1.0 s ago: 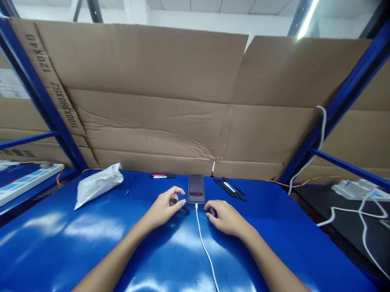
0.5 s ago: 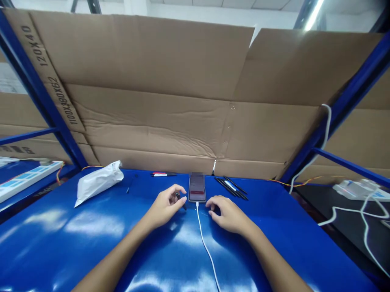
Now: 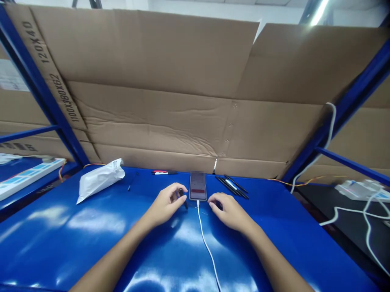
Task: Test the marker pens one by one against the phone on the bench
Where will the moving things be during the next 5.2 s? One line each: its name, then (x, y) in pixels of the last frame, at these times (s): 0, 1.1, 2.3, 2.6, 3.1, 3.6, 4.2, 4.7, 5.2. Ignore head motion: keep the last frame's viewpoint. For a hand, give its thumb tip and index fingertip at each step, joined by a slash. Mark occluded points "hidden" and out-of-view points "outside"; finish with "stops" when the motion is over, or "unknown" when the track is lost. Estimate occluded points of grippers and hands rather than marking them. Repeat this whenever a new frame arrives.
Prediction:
black marker pen: (183, 200) (188, 193) (197, 200) (199, 207) (213, 193) (214, 201) (204, 195) (201, 197) (195, 224)
left hand: (187, 197)/(187, 193) (182, 189)/(181, 188) (185, 193)/(182, 204) (185, 192)/(172, 205) (188, 193)/(185, 202) (186, 192)/(190, 190) (186, 192)/(189, 190) (187, 196)/(193, 192) (183, 224)/(187, 225)
right hand: (212, 204)/(209, 206) (208, 211)/(205, 211) (208, 204)/(208, 207) (208, 210)/(209, 212) (206, 201)/(203, 202) (209, 201)/(212, 208) (210, 198)/(204, 197) (209, 199)/(204, 200) (205, 227)/(206, 225)

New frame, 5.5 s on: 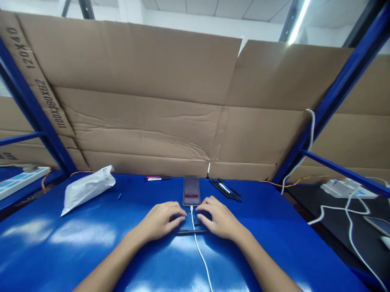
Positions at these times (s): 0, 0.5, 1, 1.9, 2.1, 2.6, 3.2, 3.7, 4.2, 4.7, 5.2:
short black pen sleeve: (197, 223) (197, 221) (197, 218) hidden hidden (195, 204) (193, 208) (193, 208) (193, 211) (197, 212) (199, 214)
left hand: (184, 218)/(188, 218) (185, 216)/(187, 218) (183, 216)/(184, 218) (184, 208)/(188, 210) (184, 208)/(188, 210) (186, 210)/(190, 207) (188, 210)/(189, 210) (188, 209)/(189, 209) (188, 210)/(190, 211) (190, 215)/(193, 215) (184, 219)/(187, 221)
right hand: (199, 216)/(195, 212) (199, 222)/(193, 214) (201, 221)/(200, 220) (196, 219)/(195, 218) (196, 220)/(194, 220) (199, 205)/(192, 205) (194, 208)/(196, 210) (194, 208)/(196, 211) (197, 214)/(195, 216) (195, 212)/(193, 216) (200, 218)/(198, 213)

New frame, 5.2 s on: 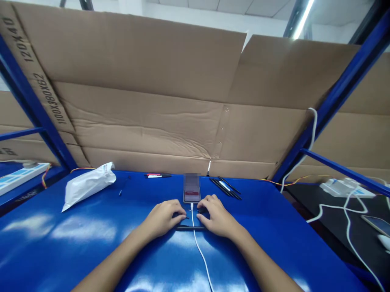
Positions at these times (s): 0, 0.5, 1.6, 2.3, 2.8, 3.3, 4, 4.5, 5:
thin pen refill: hidden hidden hidden (191, 201) (190, 202) (190, 201) (191, 205) (204, 202) (200, 207)
left hand: (185, 216)/(187, 218) (177, 205)/(179, 203) (177, 196)/(178, 198) (179, 199)/(182, 200) (180, 201)/(183, 201) (181, 201)/(183, 202) (186, 208)/(188, 208) (183, 211)/(184, 208) (186, 215)/(187, 218)
right hand: (199, 215)/(198, 210) (200, 214)/(196, 211) (200, 206)/(198, 209) (202, 201)/(198, 200) (201, 202)/(198, 201) (200, 204)/(196, 202) (196, 209)/(192, 209) (214, 200)/(212, 202) (209, 202)/(206, 204)

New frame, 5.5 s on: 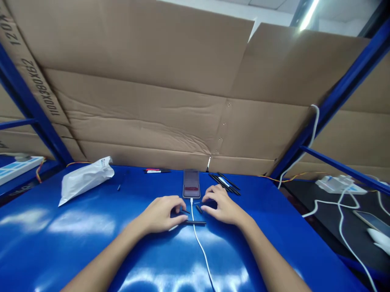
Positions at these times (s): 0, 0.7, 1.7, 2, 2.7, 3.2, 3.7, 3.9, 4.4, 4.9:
black marker pen: (191, 222) (187, 196) (189, 196) (189, 203) (184, 211) (186, 201) stops
short black pen sleeve: (199, 209) (201, 194) (202, 193) (196, 203) hidden hidden hidden hidden hidden hidden
left hand: (186, 217)/(185, 212) (181, 198)/(185, 197) (183, 199)/(186, 198) (186, 205)/(189, 205) (182, 211)/(189, 212) (187, 203)/(189, 205) (190, 203)/(192, 203) (188, 201)/(190, 200) (184, 201)/(185, 200) (185, 204)/(187, 201)
right hand: (203, 208)/(203, 205) (206, 195)/(205, 196) (207, 192)/(206, 192) (199, 203)/(197, 203) (203, 194)/(201, 198) (194, 204)/(192, 198) (193, 202)/(194, 204) (197, 193)/(197, 198) (199, 199)/(195, 197) (198, 201)/(193, 199)

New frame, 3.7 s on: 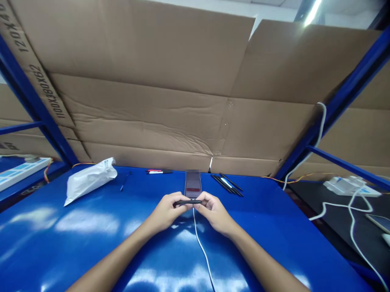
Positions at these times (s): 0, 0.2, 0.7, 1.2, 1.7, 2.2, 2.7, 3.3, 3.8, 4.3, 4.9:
black marker pen: (188, 202) (186, 200) (186, 198) (187, 201) (187, 202) (183, 196) (181, 193) (183, 195) (187, 197) (188, 199) (189, 199)
thin pen refill: hidden hidden hidden hidden hidden (206, 202) (207, 198) (202, 197) (195, 197) hidden hidden
left hand: (192, 204)/(194, 204) (190, 202)/(192, 201) (186, 202)/(187, 201) (187, 205)/(189, 202) (188, 201)/(188, 206) (184, 194)/(187, 194) (180, 191)/(182, 197) (181, 193)/(182, 200) (186, 198)/(189, 201) stops
right hand: (194, 203)/(196, 205) (199, 194)/(199, 199) (200, 200)/(196, 199) (200, 202)/(194, 200) (201, 204)/(194, 201) (215, 196)/(210, 193) (217, 196)/(215, 199) (212, 197)/(210, 200) (202, 201)/(199, 198) (203, 200)/(202, 204) (213, 210)/(211, 212)

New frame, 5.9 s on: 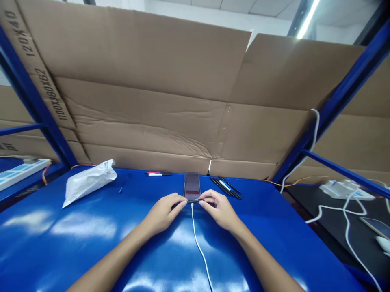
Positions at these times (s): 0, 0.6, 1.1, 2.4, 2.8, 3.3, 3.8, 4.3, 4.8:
black marker pen: (188, 201) (188, 205) (189, 206) (189, 206) (191, 207) (185, 198) (181, 196) (157, 180) (161, 176)
left hand: (186, 202)/(190, 205) (188, 206)/(191, 206) (187, 207)/(192, 207) (186, 208)/(193, 204) (186, 211)/(193, 205) (185, 196)/(179, 184) (178, 188)/(170, 175) (173, 188)/(170, 173) (159, 182)/(155, 172)
right hand: (199, 202)/(199, 200) (199, 202)/(200, 207) (199, 205)/(201, 211) (199, 198)/(203, 215) (199, 199)/(208, 218) (198, 196)/(202, 224) (209, 185)/(203, 203) (215, 189)/(213, 187) (225, 188)/(224, 187)

